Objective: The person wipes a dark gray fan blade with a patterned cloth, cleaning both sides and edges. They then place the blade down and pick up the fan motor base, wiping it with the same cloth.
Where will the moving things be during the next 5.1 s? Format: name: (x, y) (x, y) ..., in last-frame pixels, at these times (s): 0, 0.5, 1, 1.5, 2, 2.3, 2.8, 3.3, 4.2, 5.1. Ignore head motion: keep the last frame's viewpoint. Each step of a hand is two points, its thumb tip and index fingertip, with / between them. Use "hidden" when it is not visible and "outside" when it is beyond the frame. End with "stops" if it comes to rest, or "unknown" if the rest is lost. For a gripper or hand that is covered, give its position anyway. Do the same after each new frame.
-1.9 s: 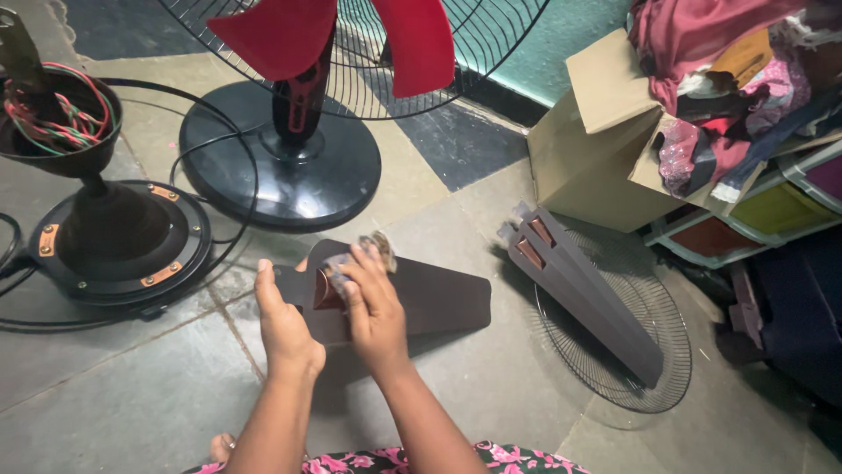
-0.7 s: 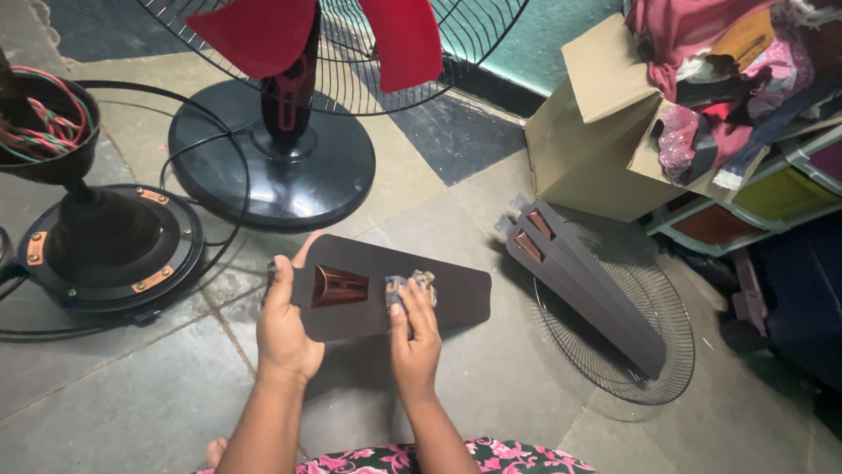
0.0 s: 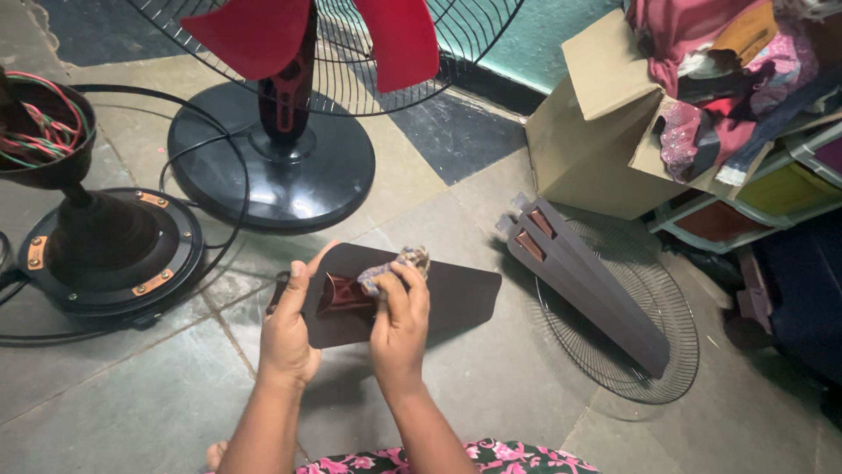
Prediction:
patterned cloth: (392, 269) (390, 269) (395, 275) (374, 264) (388, 280) (388, 283) (388, 283) (387, 286) (387, 273) (428, 287)
right hand: (384, 294)/(377, 273) (381, 296)/(375, 280) (367, 283)/(395, 277) (351, 274)/(373, 265) (369, 275)/(386, 267) (373, 273)/(384, 268) (378, 273)/(385, 264) (404, 266)/(387, 263) (373, 293)/(376, 281) (414, 300)/(428, 275)

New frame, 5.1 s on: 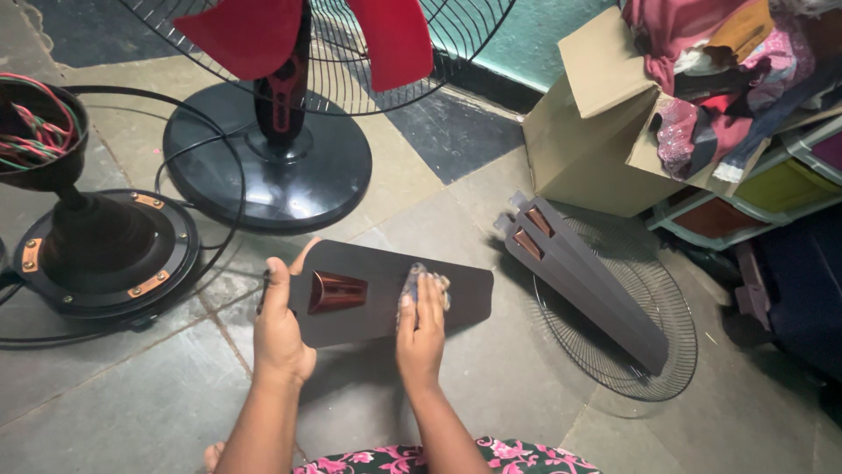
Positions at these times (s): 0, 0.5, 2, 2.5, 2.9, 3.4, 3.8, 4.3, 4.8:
patterned cloth: (422, 287) (386, 298) (413, 294) stops
left hand: (270, 261)/(318, 244) (253, 262)/(309, 241) (266, 264)/(304, 246) (265, 266)/(298, 251) (260, 269)/(294, 257) (261, 271)/(294, 257) (262, 271)/(296, 257) (262, 270)/(293, 259) (258, 274)/(290, 261)
right hand: (409, 300)/(422, 274) (376, 347)/(370, 305) (407, 327)/(408, 316) stops

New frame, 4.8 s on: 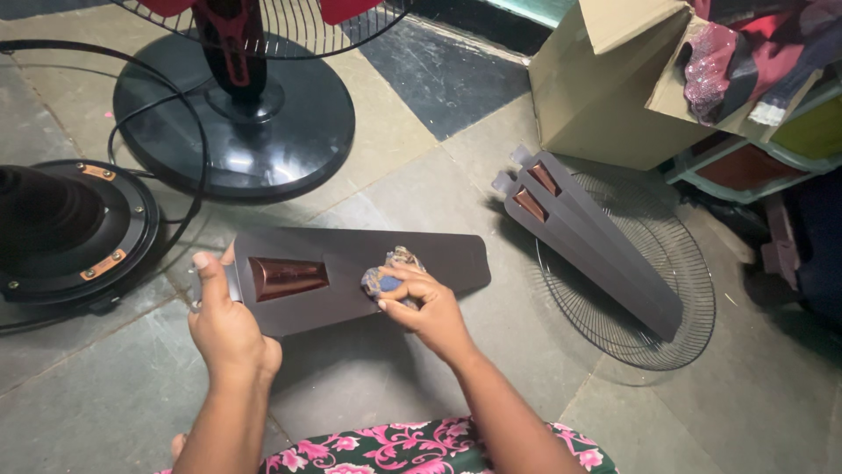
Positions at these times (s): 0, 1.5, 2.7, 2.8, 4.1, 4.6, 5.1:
patterned cloth: (392, 276) (390, 275) (404, 264) (403, 264) (397, 273) stops
left hand: (197, 257)/(243, 241) (192, 256)/(241, 236) (191, 256)/(242, 237) (192, 255)/(243, 237) (187, 272)/(238, 253) (186, 264)/(237, 245) (187, 263)/(237, 244)
right hand: (384, 307)/(384, 299) (392, 295)/(389, 291) (395, 315)/(394, 301) (393, 315)/(393, 302) (388, 302)/(394, 308) (389, 304)/(384, 297) (401, 301)/(390, 302)

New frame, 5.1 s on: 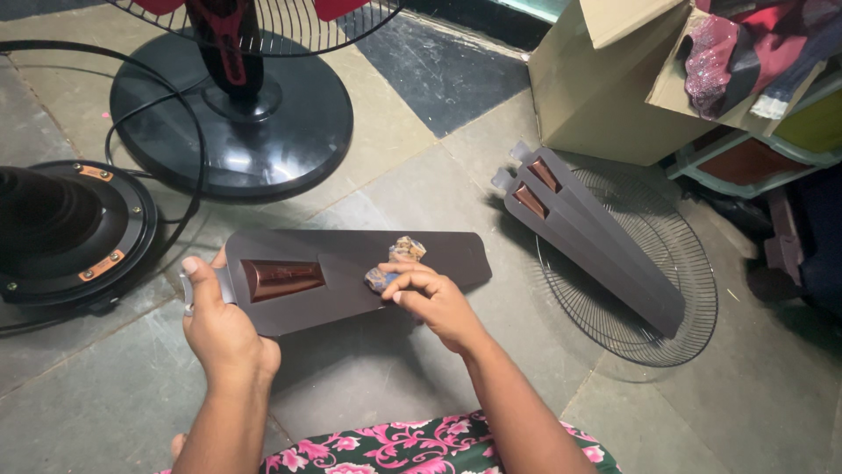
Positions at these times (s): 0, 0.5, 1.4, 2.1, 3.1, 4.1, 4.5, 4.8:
patterned cloth: (395, 266) (397, 269) (396, 268) (400, 265) (399, 266) (399, 265) (400, 264) (411, 269)
left hand: (183, 263)/(235, 243) (182, 263)/(235, 243) (186, 266)/(239, 247) (198, 275)/(246, 255) (194, 262)/(246, 242) (197, 261)/(247, 239) (207, 257)/(257, 233) (269, 256)/(258, 236)
right hand: (400, 300)/(389, 301) (398, 293)/(386, 297) (389, 309)/(392, 305) (393, 296)/(396, 296) (394, 286)/(385, 287) (396, 283)/(387, 281) (391, 273)/(381, 266) (343, 285)/(342, 270)

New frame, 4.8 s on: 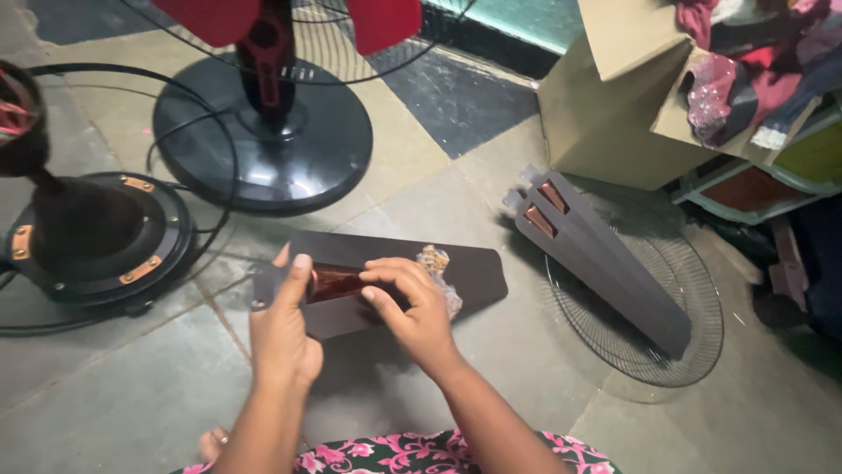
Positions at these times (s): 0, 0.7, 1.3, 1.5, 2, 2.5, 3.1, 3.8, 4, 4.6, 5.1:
patterned cloth: (437, 279) (417, 296) (417, 296) (417, 296) (417, 296) (417, 296) (417, 296) (409, 283) (397, 288) (386, 278) (387, 299)
left hand: (302, 263)/(291, 245) (305, 265)/(308, 243) (304, 269)/(306, 243) (305, 270)/(302, 246) (306, 277)/(300, 245) (305, 278)/(300, 247) (304, 277)/(298, 249) (262, 259)/(287, 251) (255, 262)/(275, 255) (251, 259)/(283, 251) (225, 267)/(280, 249)
right hand: (370, 292)/(369, 278) (315, 269)/(310, 262) (310, 270)/(304, 262) (309, 273)/(303, 264) (311, 278)/(304, 264) (306, 278)/(300, 266) (308, 276)/(301, 264) (406, 283)/(414, 259) (398, 305)/(395, 280) (372, 278)/(383, 250) (395, 330)/(385, 301)

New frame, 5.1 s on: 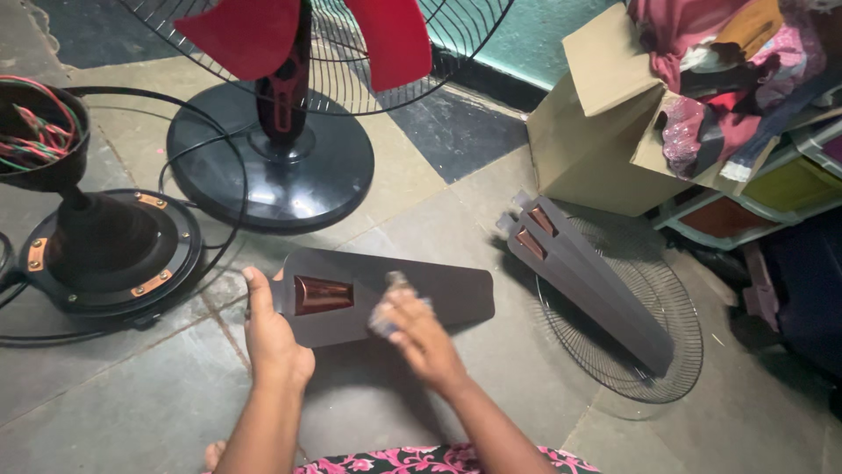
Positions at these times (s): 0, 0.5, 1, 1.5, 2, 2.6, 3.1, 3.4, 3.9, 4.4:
dark gray fan blade: (378, 295) (386, 291) (396, 285) (398, 287) (393, 289) (406, 287) (405, 294) (397, 282) (385, 297) (390, 293)
patterned cloth: (392, 305) (404, 291) (431, 277) (357, 311) (437, 276) (451, 260) (468, 278) (457, 282) (427, 313) (451, 278)
left hand: (244, 273)/(293, 258) (256, 270)/(305, 256) (266, 269)/(312, 247) (270, 270)/(312, 243) (262, 270)/(311, 248) (278, 270)/(333, 249) (288, 297)/(332, 266) (266, 269)/(287, 245) (249, 265)/(292, 246) (248, 270)/(296, 241)
right hand: (397, 336)/(388, 309) (382, 321)/(394, 284) (416, 286)/(422, 263) (358, 358)/(343, 340) (432, 292)/(428, 276) (435, 276)/(450, 243) (464, 291)/(459, 274) (463, 292)/(456, 280) (429, 325)/(425, 307) (437, 283)/(448, 262)

